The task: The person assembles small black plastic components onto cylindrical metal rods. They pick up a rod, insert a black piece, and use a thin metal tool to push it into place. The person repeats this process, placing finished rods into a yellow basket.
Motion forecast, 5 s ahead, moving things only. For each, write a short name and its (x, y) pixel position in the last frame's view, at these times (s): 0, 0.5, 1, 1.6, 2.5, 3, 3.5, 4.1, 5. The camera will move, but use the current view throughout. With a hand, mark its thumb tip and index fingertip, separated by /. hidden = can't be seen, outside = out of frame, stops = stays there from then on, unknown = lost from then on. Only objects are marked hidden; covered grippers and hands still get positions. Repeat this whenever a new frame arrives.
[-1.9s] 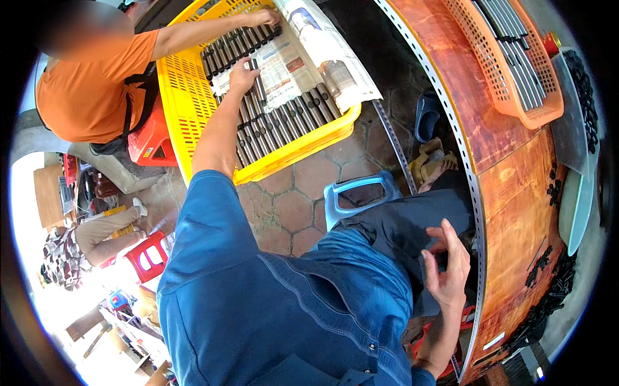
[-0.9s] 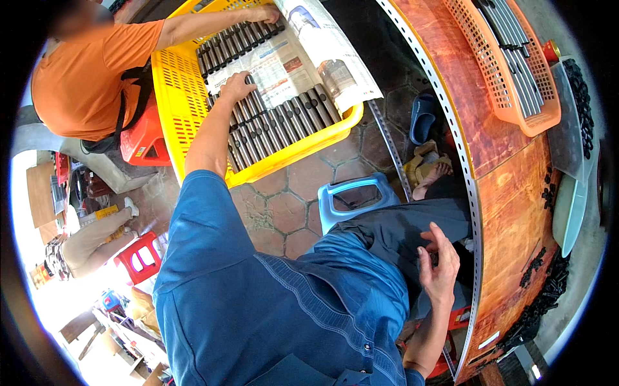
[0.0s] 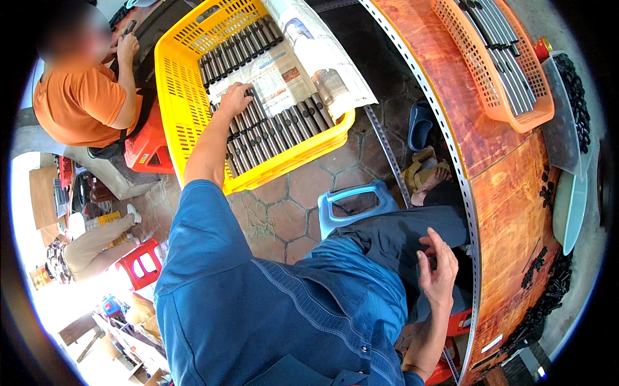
metal tube with oval hole: hidden hidden hidden hidden hidden (500, 36) (546, 165) (533, 216) (534, 218)
bunch of long black plastic inserts: hidden hidden hidden hidden (575, 264) (575, 264) (575, 264) (575, 264) (559, 249)
left hand: (249, 99)/(251, 87) (246, 97)/(251, 86) (245, 63)/(250, 54) (498, 23)/(505, 19) (477, 9)/(488, 19) (501, 40)/(511, 43) (565, 153)/(562, 153) (540, 222)/(542, 208) (541, 220)/(542, 211)
right hand: (420, 254)/(430, 229) (427, 257)/(437, 235) (494, 251)/(501, 238) (495, 220)/(499, 216) (496, 217)/(503, 210) (496, 217)/(504, 208) (529, 217)/(532, 215) (555, 261)/(562, 265) (559, 232)/(560, 241)

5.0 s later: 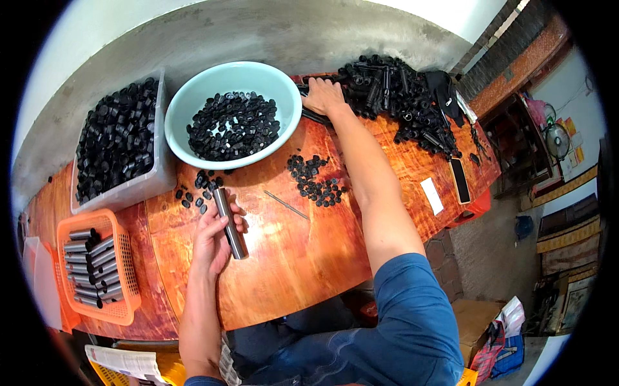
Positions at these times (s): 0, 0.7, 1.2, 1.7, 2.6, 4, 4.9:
metal tube with oval hole: (230, 223) (230, 218) (226, 216) (213, 216) (200, 217) (237, 232) (228, 225)
bunch of long black plastic inserts: (315, 98) (322, 138) (335, 144) stops
long black plastic insert: hidden hidden (394, 145) (388, 153) (230, 220) (249, 213) (261, 195)
left hand: (229, 215)/(230, 193) (227, 210)/(230, 191) (219, 203)/(225, 187) (202, 201)/(212, 186) (188, 202)/(195, 186) (260, 235)/(251, 214) (212, 207)/(231, 200)
right hand: (296, 97)/(314, 85) (311, 132)/(332, 116) (398, 149)/(401, 138) (389, 166)/(395, 157) (249, 232)/(242, 220) (255, 231)/(256, 209) (267, 206)/(264, 194)

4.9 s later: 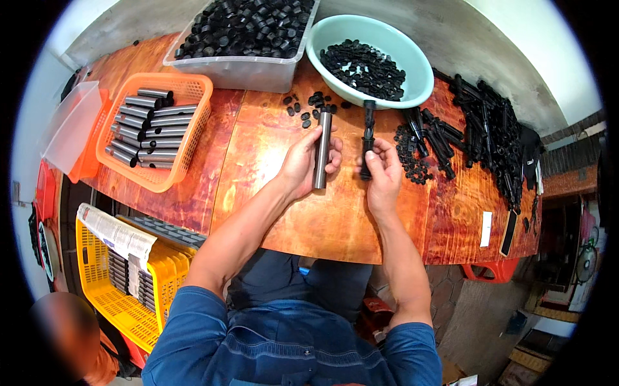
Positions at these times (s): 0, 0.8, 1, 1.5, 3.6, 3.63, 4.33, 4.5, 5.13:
metal tube with oval hole: (322, 150) (324, 135) (339, 172) (339, 138) (352, 115) (351, 114) (380, 135) stops
long black plastic insert: (368, 140) (371, 148) (395, 124) (371, 136) (350, 174) (348, 175) (345, 186) (344, 183) (341, 182)
left hand: (318, 126)/(338, 130) (318, 124)/(332, 113) (342, 165)/(358, 152) (324, 120)/(345, 121) (356, 166)/(364, 143) (355, 165)/(363, 143) (359, 172)/(372, 162) (357, 168)/(370, 164) (352, 167)/(366, 165)
right hand: (369, 152)/(370, 141) (372, 164)/(377, 148) (391, 144)/(393, 129) (373, 151)/(378, 140) (348, 186)/(357, 180) (349, 186)/(357, 181) (383, 136)/(376, 134) stops

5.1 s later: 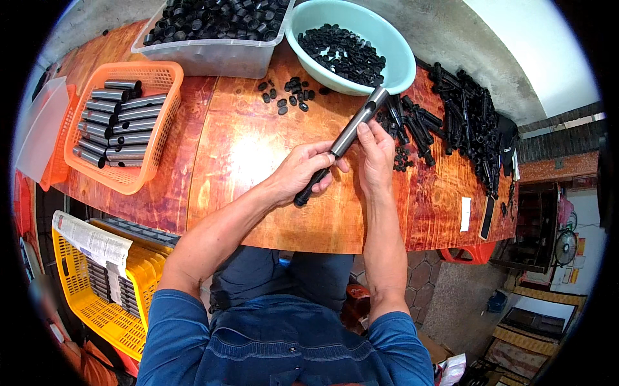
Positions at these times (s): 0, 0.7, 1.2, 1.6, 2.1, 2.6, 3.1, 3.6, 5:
metal tube with oval hole: (358, 124) (320, 96) (243, 116) (243, 121) (259, 118) (261, 112) (263, 114) (286, 132) (285, 125)
long black plastic insert: (320, 172) (316, 157) (275, 141) (289, 148) (293, 142) (298, 140) (298, 141) (317, 167) (301, 163)
left hand: (332, 156)/(345, 153) (318, 125)/(330, 122) (194, 94)/(227, 96) (193, 100)/(224, 103) (220, 95)/(244, 95) (254, 94)/(259, 95) (252, 92)/(260, 97) (262, 105)/(288, 112) (272, 102)/(288, 107)
right hand: (361, 124)/(352, 123) (333, 139)/(338, 113) (304, 157)/(305, 132) (356, 146)/(341, 113) (310, 146)/(314, 130) (311, 141)/(308, 139) (313, 140)/(306, 140) (345, 140)/(328, 122) (354, 134)/(334, 122)

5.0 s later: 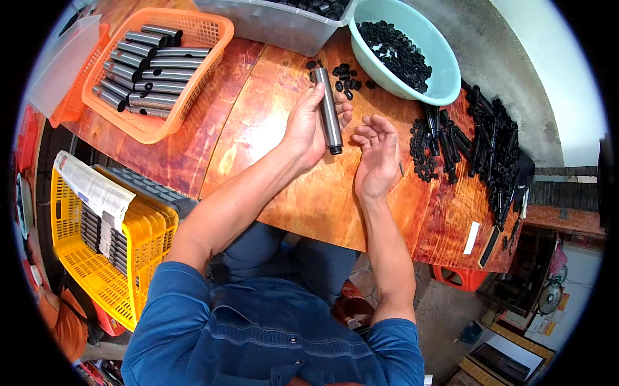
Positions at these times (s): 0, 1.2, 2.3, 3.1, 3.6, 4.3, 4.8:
metal tube with oval hole: (327, 108) (329, 107) (353, 145) (351, 128) (385, 124) (360, 122) (359, 117)
round black plastic end cap: hidden hidden hidden hidden hidden outside (336, 7)
left hand: (319, 82)/(334, 91) (338, 87)/(337, 78) (360, 160)/(351, 158) (358, 145)/(349, 121) (327, 93)/(330, 73) (268, 7)/outside (332, 8)/outside
right hand: (395, 133)/(376, 117) (363, 131)/(361, 122) (336, 146)/(358, 129) (350, 141)/(365, 122) (379, 124)/(386, 116) (353, 131)/(369, 110) (353, 132)/(367, 111)

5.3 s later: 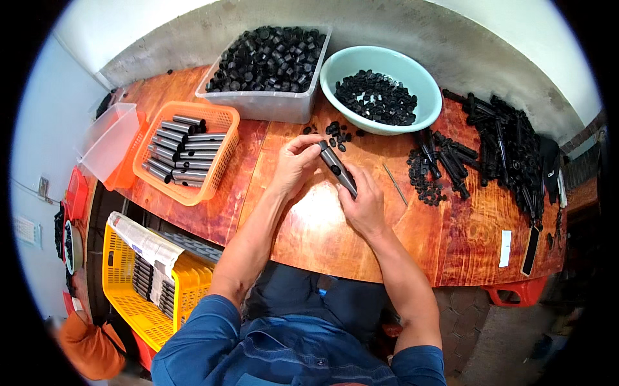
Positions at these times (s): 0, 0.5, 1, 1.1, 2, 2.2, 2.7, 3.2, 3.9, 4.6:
metal tube with oval hole: (339, 171) (338, 175) (339, 180) (337, 183) (335, 181) (335, 183) (345, 169) (343, 176) (326, 160) (333, 160)
round black plastic end cap: (318, 147) (317, 146) (318, 159) (316, 162) (320, 158) (319, 163) (335, 138) (340, 136) (325, 124) (337, 123)
left hand: (318, 147)/(321, 141) (309, 141)/(319, 144) (315, 148)/(341, 146) (312, 151)/(337, 149) (315, 144)/(329, 173) (316, 149)/(325, 177) (321, 143)/(346, 146) (331, 147)/(347, 149) (317, 138)/(336, 133) (324, 146)/(341, 134)
right hand: (342, 185)/(348, 164) (340, 188)/(345, 164) (339, 192)/(348, 177) (338, 196)/(347, 181) (336, 194)/(346, 178) (336, 195)/(343, 179) (343, 183)/(352, 168) (340, 187)/(350, 169) (403, 160)/(404, 157) (402, 165)/(402, 161)

